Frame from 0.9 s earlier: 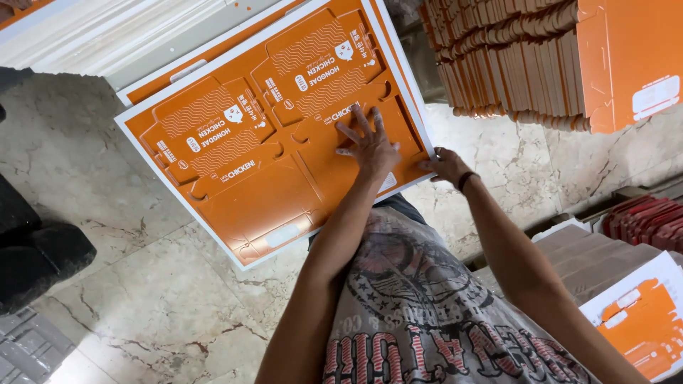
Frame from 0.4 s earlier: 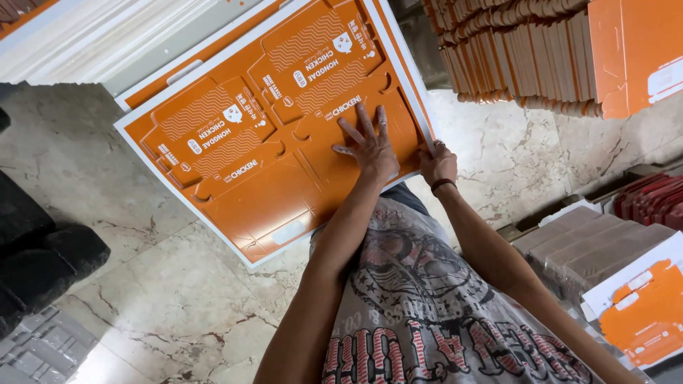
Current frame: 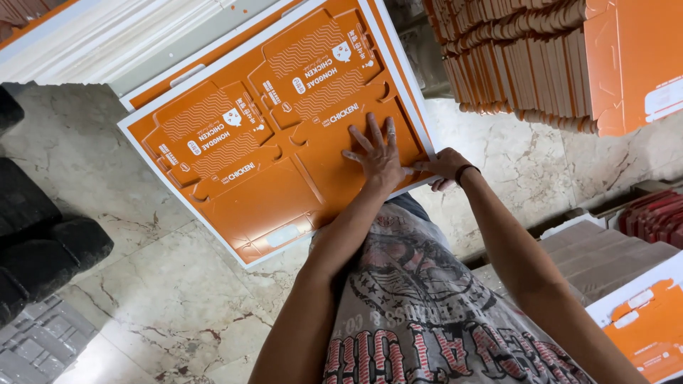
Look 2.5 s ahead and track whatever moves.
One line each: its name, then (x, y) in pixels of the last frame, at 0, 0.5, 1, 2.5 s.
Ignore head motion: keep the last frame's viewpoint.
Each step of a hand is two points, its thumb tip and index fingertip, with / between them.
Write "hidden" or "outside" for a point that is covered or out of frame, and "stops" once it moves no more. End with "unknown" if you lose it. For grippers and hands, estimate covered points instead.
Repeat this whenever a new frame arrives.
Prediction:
white cardboard trim strip: (402, 82) (396, 84) (414, 103) hidden
left hand: (403, 168)/(388, 120) (392, 160)/(386, 127) (388, 163)/(387, 128) (339, 184)/(371, 150)
right hand: (416, 167)/(429, 172) (410, 192)/(427, 199) (427, 175)/(431, 177) (336, 210)/(334, 225)

